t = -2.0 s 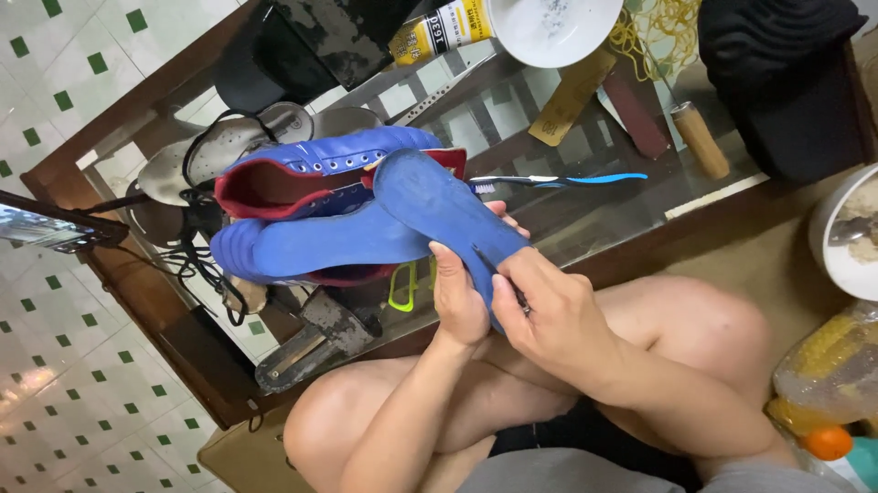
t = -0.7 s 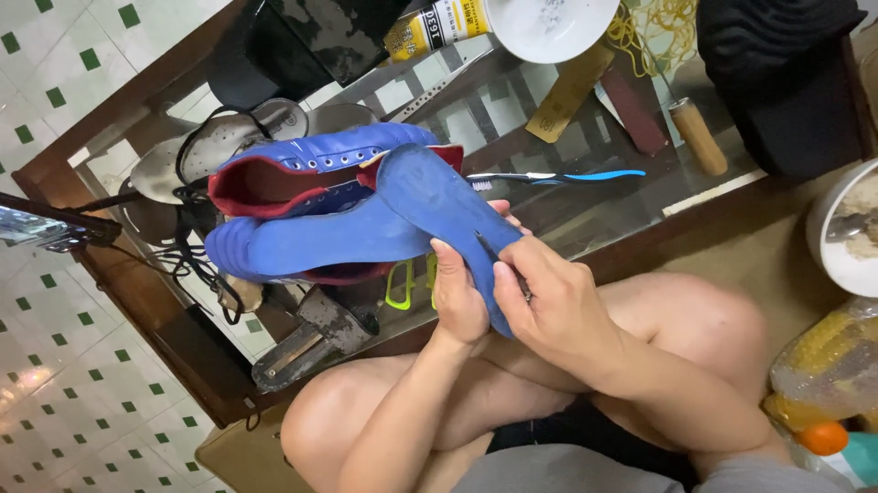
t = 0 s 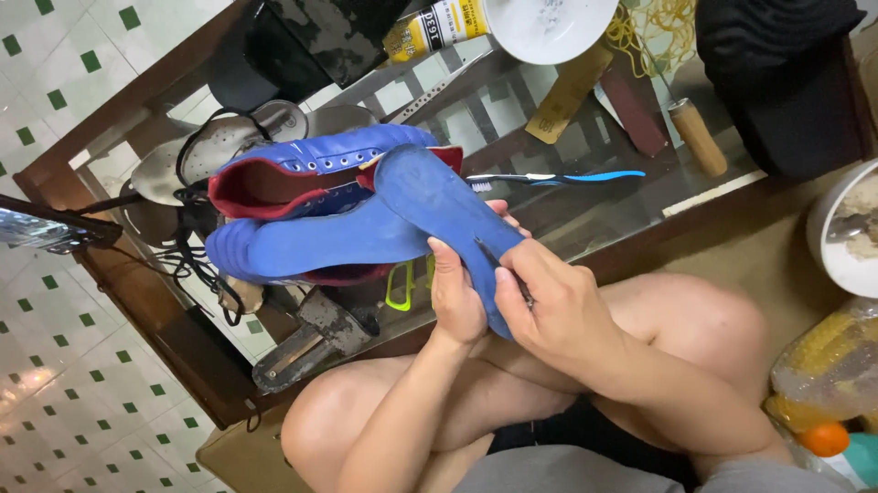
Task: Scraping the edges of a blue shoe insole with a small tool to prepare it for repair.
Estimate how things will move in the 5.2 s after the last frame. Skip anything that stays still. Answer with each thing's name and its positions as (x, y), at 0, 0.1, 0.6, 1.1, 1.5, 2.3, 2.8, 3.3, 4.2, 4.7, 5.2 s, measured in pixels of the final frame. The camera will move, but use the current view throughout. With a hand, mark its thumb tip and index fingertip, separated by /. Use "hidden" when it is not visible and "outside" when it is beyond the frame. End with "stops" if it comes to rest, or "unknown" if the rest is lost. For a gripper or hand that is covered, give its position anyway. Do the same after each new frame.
blue shoe insole: (465, 230) (467, 229) (466, 228) (467, 229) (467, 228) (470, 231) (493, 256) (511, 280) (492, 283) stops
small metal scraper with pale wooden handle: (497, 263) (499, 265) (497, 260) (495, 264) (495, 260) (497, 269) (552, 229) (555, 229) (542, 245) (535, 251) (532, 256)
left hand: (426, 244)/(504, 205) (428, 243)/(505, 205) (428, 245)/(504, 206) (428, 242)/(505, 205) (426, 240)/(504, 203) (429, 238)/(506, 204) (446, 220)/(530, 210) (488, 260)/(549, 272) (473, 246)/(527, 274) (476, 245)/(523, 282) (478, 245)/(524, 284)
right hand: (498, 269)/(502, 274) (498, 269)/(501, 277) (494, 262)/(501, 272) (492, 268)/(498, 277) (492, 263)/(498, 273) (494, 273)/(501, 281) (564, 233)/(552, 238) (578, 226)/(550, 212) (558, 226)/(548, 228) (546, 240)/(539, 234) (550, 241)/(538, 241)

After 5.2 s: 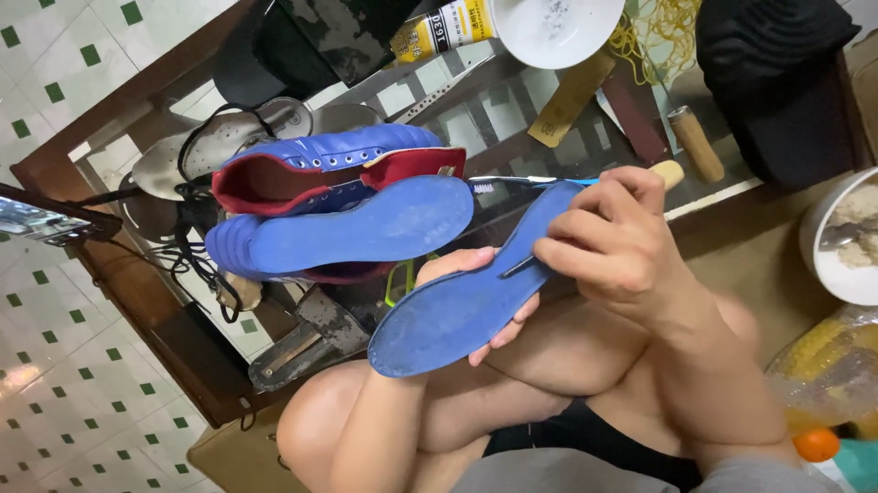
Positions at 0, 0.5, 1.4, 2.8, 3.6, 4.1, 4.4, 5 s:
right hand: (551, 244)/(540, 244) (559, 228)/(550, 230) (555, 230)/(541, 234) (554, 236)/(539, 237) (545, 241)/(535, 243) (548, 231)/(538, 233) (539, 244)/(530, 243) (539, 245)/(529, 243)

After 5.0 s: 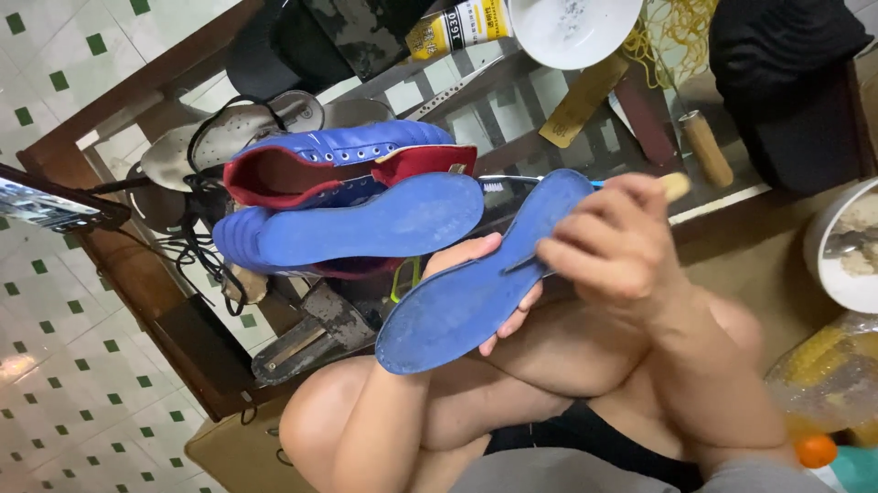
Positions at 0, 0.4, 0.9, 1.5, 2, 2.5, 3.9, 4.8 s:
blue shoe insole: (497, 278) (500, 283) (483, 299) (473, 253) (491, 284) (523, 311) (521, 309) (519, 303)
small metal scraper with pale wooden handle: (536, 256) (604, 190) (560, 260) (587, 261) (618, 242) (549, 236) (549, 228) (540, 230)
left hand: (486, 236)/(532, 269) (495, 238)/(540, 284) (482, 224)/(539, 254) (422, 214)/(482, 171) (453, 262)/(461, 185) (442, 268)/(514, 203) (447, 252)/(521, 204) (459, 248)/(521, 205)
right hand: (552, 241)/(542, 240) (616, 194)/(605, 182) (519, 305)/(535, 255) (540, 243)/(551, 262) (585, 279)/(588, 187) (556, 246)/(543, 232) (581, 247)/(552, 223) (556, 252)/(544, 232)

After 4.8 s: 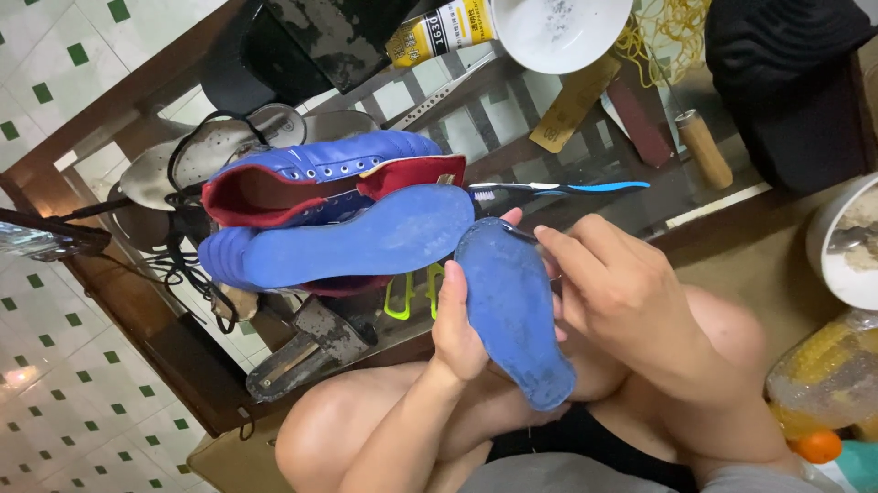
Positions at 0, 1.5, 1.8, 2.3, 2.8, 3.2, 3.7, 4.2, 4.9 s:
blue shoe insole: (513, 314) (516, 310) (522, 310) (519, 307) (521, 305) (521, 304) (522, 297) stops
small metal scraper with pale wooden handle: (532, 238) (532, 236) (535, 234) (547, 238) (541, 237) (546, 236) (553, 236) (559, 249) (557, 248)
left hand: (450, 260)/(513, 212) (452, 261)/(528, 221) (466, 262)/(544, 256) (465, 262)/(530, 223) (472, 264)/(541, 244) (476, 262)/(549, 262) (499, 260)/(510, 253) (494, 265)/(507, 271) (492, 259)/(498, 246)
right hand: (549, 261)/(536, 240) (555, 254)/(535, 235) (568, 265)/(539, 226) (597, 269)/(557, 234) (574, 267)/(541, 228) (582, 270)/(551, 231) (596, 268)/(566, 231) (593, 287)/(571, 241) (595, 277)/(567, 244)

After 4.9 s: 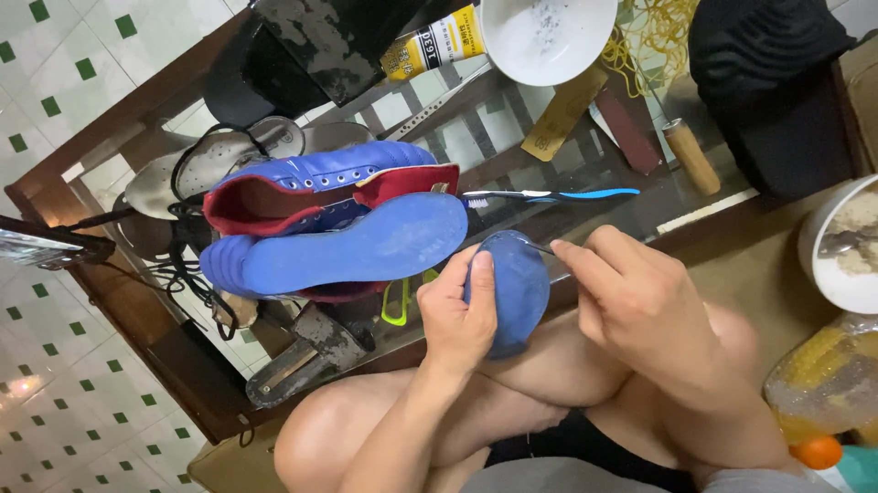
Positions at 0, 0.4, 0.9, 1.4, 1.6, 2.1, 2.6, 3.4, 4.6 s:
blue shoe insole: (514, 293) (517, 293) (520, 296) (524, 297) (524, 299) (531, 350) (540, 406) (532, 332) (535, 319)
small metal scraper with pale wooden handle: (549, 251) (537, 249) (537, 249) (546, 245) (549, 244) (545, 289) (559, 343) (560, 266) (553, 265)
left hand: (485, 262)/(491, 249) (488, 265)/(497, 244) (489, 265)/(497, 247) (493, 263)/(502, 248) (493, 262)/(504, 249) (504, 298)/(513, 292) (520, 354)/(524, 349) (504, 275)/(518, 264) (501, 280)/(520, 269)
right hand: (587, 279)/(558, 247) (563, 282)/(544, 240) (572, 277)/(545, 240) (588, 277)/(557, 242) (593, 272)/(559, 240) (576, 310)/(545, 295) (581, 367)/(564, 352) (602, 281)/(568, 272) (594, 281)/(558, 264)

